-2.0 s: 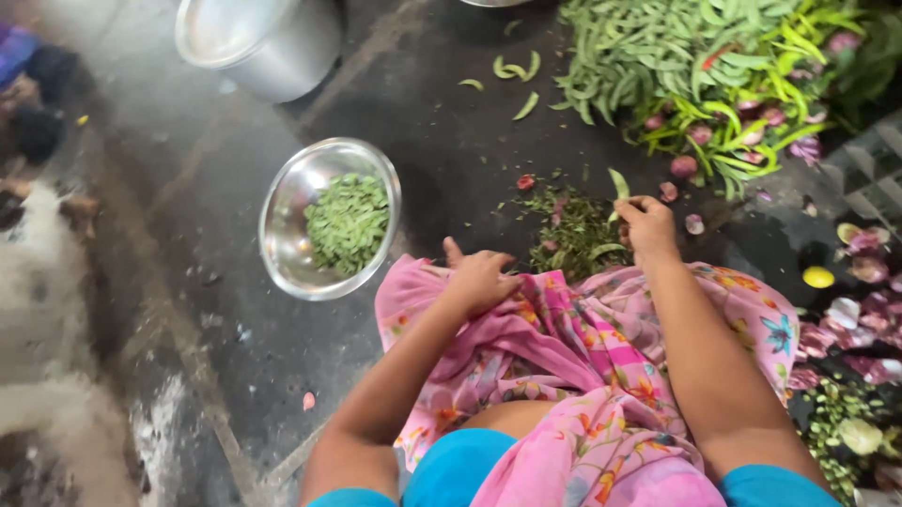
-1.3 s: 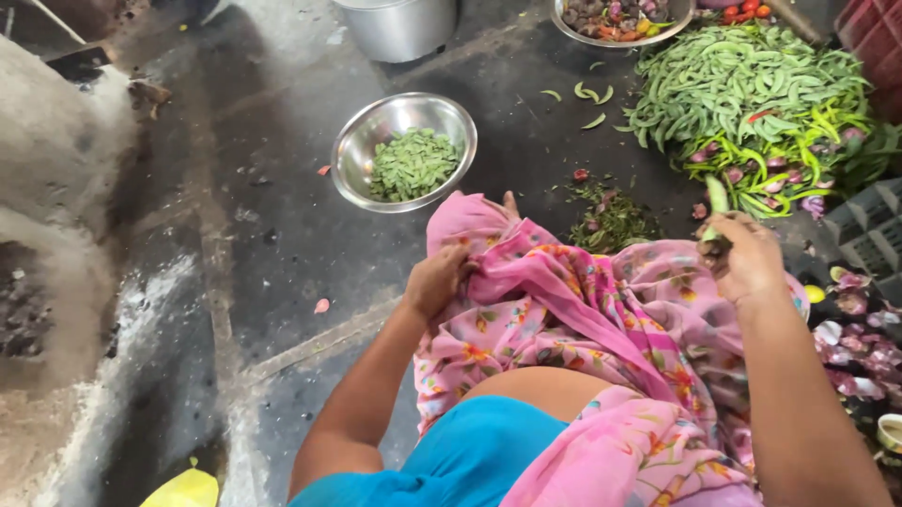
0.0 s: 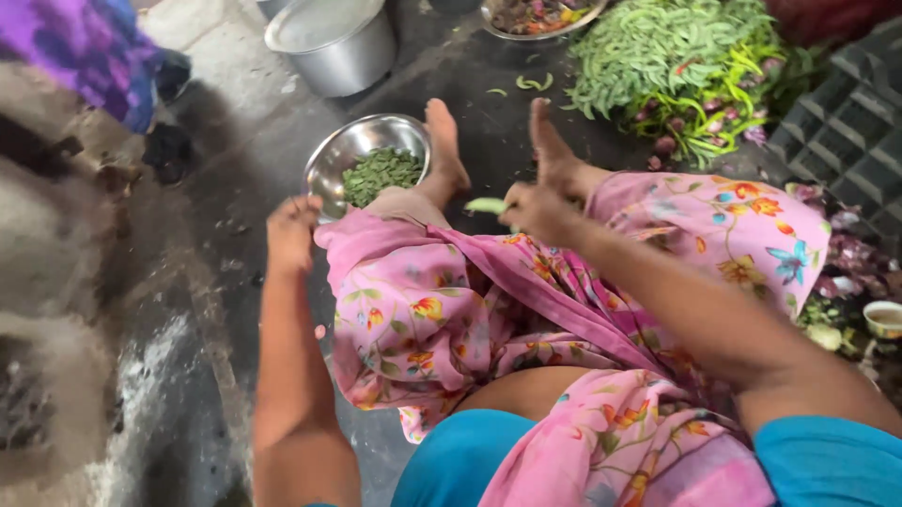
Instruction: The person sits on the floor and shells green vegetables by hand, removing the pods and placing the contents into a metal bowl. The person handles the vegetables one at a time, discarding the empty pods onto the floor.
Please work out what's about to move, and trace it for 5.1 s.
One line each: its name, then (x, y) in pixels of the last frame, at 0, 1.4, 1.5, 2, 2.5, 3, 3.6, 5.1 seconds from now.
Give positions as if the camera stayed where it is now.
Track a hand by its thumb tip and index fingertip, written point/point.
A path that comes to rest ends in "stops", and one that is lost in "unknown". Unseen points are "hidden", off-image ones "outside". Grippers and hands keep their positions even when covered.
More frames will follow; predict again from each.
flat green bean pod: (488, 206) (549, 200) (550, 194) (549, 198) (519, 192) (520, 211) (541, 200) (545, 212)
pile of green bean trimmings: (583, 191) (583, 191) (583, 191) (583, 191) (583, 191) (601, 214) (643, 222) (716, 199)
left hand: (313, 202)/(322, 198) (449, 199)/(445, 198) (460, 189)/(457, 188) (544, 188)/(549, 190) (514, 192)/(526, 192) (518, 198)/(529, 204) (536, 186)/(544, 192) (530, 176)/(551, 181)
right hand: (500, 217)/(507, 213) (550, 209)/(552, 216) (550, 204)/(552, 212) (542, 202)/(544, 204) (531, 186)/(517, 173) (534, 225)/(534, 196) (658, 242)/(626, 238) (552, 205)/(550, 200)

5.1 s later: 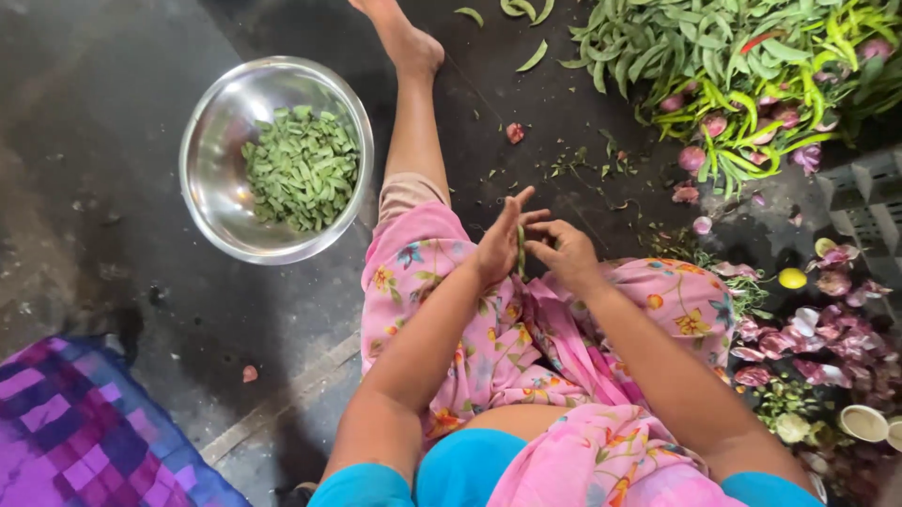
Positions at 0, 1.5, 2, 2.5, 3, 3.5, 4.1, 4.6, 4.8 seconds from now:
flat green bean pod: (520, 249) (533, 225) (572, 223) (554, 229) (552, 230) (562, 224) (551, 225) (539, 237) (540, 243)
left hand: (506, 200)/(531, 191) (511, 216)/(515, 220) (556, 230)/(561, 225) (559, 227)/(553, 225) (550, 219)/(552, 223) (548, 234)/(550, 210) (546, 223)/(554, 223) (530, 245)/(533, 224) (533, 248)/(530, 249)
right hand: (531, 246)/(529, 235) (612, 196)/(613, 190) (591, 198)/(591, 197) (552, 235)/(549, 227) (558, 225)/(559, 223) (574, 211)/(571, 201) (567, 221)/(561, 220) (548, 241)/(544, 239) (549, 244)/(548, 244)

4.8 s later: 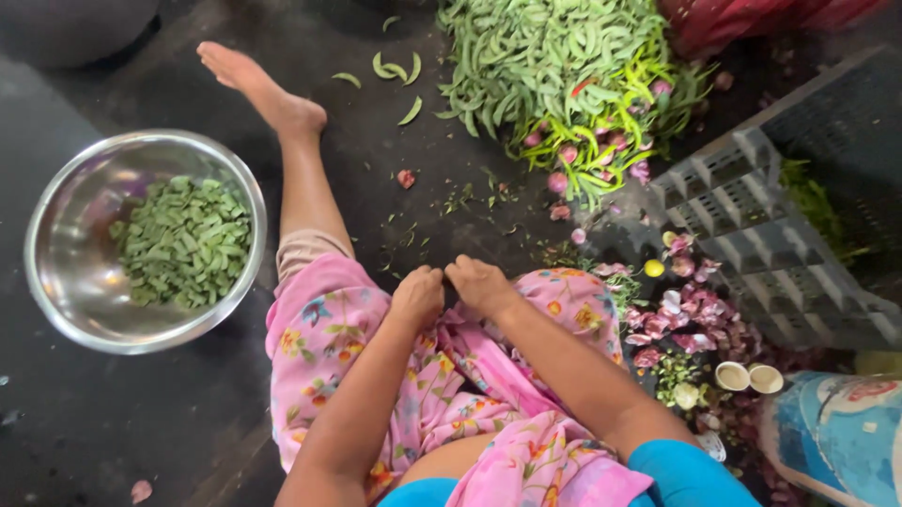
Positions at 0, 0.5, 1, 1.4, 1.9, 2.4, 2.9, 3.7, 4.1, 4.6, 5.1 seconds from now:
flat green bean pod: (445, 276) (461, 269) (173, 185) hidden hidden hidden hidden hidden hidden hidden hidden
bunch of green bean pods: (500, 85) (500, 85) (500, 85) (500, 85) (518, 75) (474, 138) (464, 178) stops
left hand: (441, 283)/(439, 284) (444, 265)/(446, 255) (418, 242)/(415, 230) (437, 266)/(441, 256) (463, 268)/(468, 263) (456, 257)/(458, 252) (457, 255)/(461, 249) (427, 251)/(418, 240) (432, 251)/(424, 240) (439, 233)/(437, 223) (433, 253)/(433, 232)
right hand: (452, 276)/(451, 275) (466, 250)/(460, 256) (204, 186)/(207, 143) (446, 129)/(473, 72) (509, 107)/(493, 50) (473, 175)/(455, 160) (463, 147)/(469, 122) (453, 235)/(443, 213) (445, 261)/(448, 218) (455, 222)/(462, 214) (420, 255)/(428, 252)

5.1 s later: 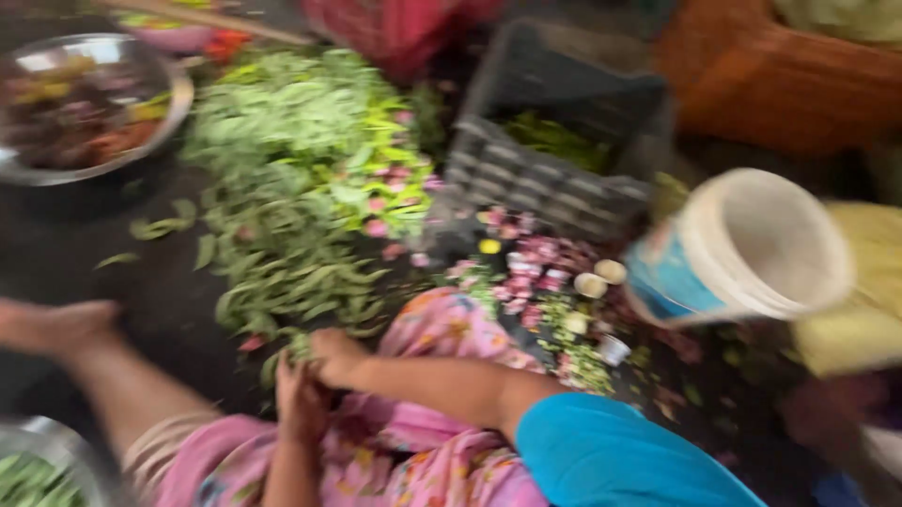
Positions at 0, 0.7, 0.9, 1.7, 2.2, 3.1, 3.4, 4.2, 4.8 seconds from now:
curved green bean pod: (296, 352) (284, 370) (273, 365) (307, 360) (281, 375) (301, 383) (270, 397) (305, 380) (286, 374)
left hand: (303, 355)/(294, 336) (264, 357)/(276, 351) (271, 361)/(277, 371) (317, 360)/(314, 360) (296, 362)/(301, 365) (309, 387)/(306, 389) (288, 387)/(290, 394) (319, 382)/(314, 386) (307, 368)/(307, 357)
right hand: (284, 367)/(293, 359) (306, 366)/(294, 367) (334, 325)/(323, 327) (328, 361)/(329, 363) (325, 305)/(326, 307) (315, 379)/(313, 376) (307, 338)/(308, 331) (330, 373)/(329, 369) (323, 328)/(320, 326)

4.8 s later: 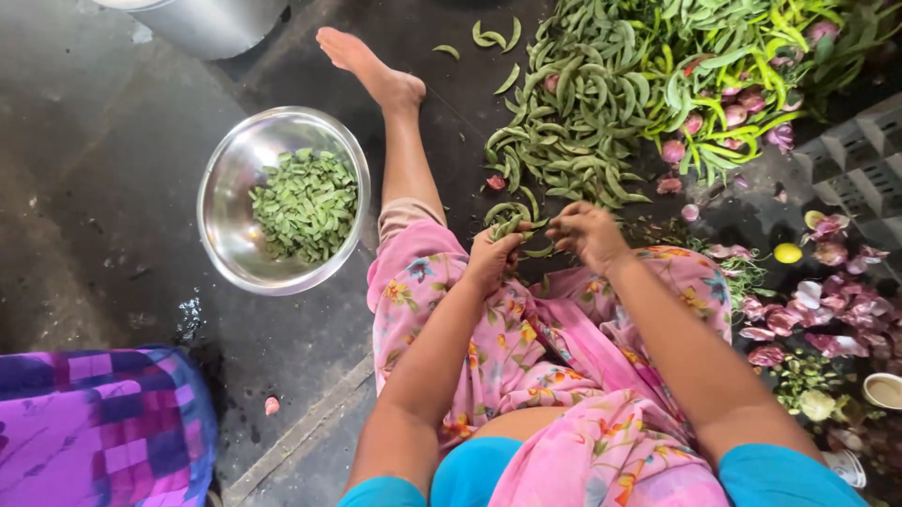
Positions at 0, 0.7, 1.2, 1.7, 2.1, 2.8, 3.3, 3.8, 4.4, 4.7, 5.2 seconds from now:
curved green bean pod: (507, 228) (506, 251) (524, 236) (529, 233) (529, 240) (534, 223) (547, 228) (532, 228) (508, 220) (531, 226) (538, 223)
left hand: (523, 235)/(529, 227) (518, 226)/(518, 229) (534, 241)/(537, 237) (543, 242)/(547, 235) (539, 245)/(537, 239) (541, 227)/(543, 219) (538, 241)/(550, 224) (534, 230)/(536, 218) (521, 221)/(515, 223) (544, 230)/(542, 220) (544, 223)/(541, 219)
right hand: (561, 214)/(560, 211) (519, 276)/(513, 269) (536, 234)/(537, 230) (545, 249)/(545, 243) (540, 252)/(545, 250) (542, 213)/(530, 217) (544, 207)/(545, 217) (543, 229)/(540, 232) (584, 185)/(584, 190) (562, 197)/(565, 200) (542, 228)/(543, 223)

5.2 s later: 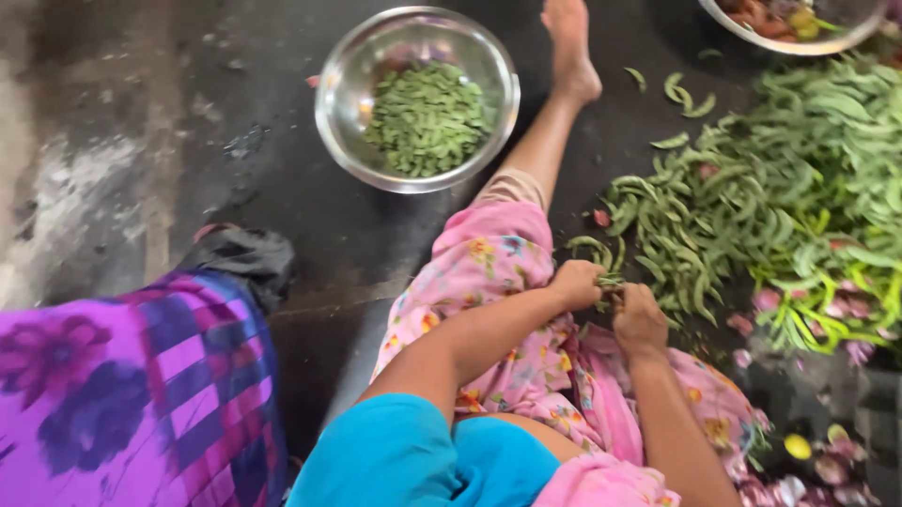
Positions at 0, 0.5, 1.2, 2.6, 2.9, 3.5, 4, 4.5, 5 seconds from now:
curved green bean pod: (609, 283) (589, 250) (600, 292) (593, 280) (567, 278) (602, 292) (615, 287) (633, 279) (588, 284)
left hand: (611, 285)/(610, 281) (598, 258)/(604, 248) (599, 300)/(594, 286) (595, 287)/(598, 288) (572, 260)/(571, 258) (590, 320)/(605, 304) (606, 276)/(601, 286) (604, 285)/(608, 283) (583, 292)/(583, 287)
right hand: (613, 290)/(617, 286) (666, 279)/(665, 279) (603, 302)/(599, 288) (608, 285)/(605, 291) (564, 305)/(573, 303) (600, 287)/(593, 279) (646, 281)/(639, 284) (673, 277)/(665, 278) (597, 295)/(602, 290)

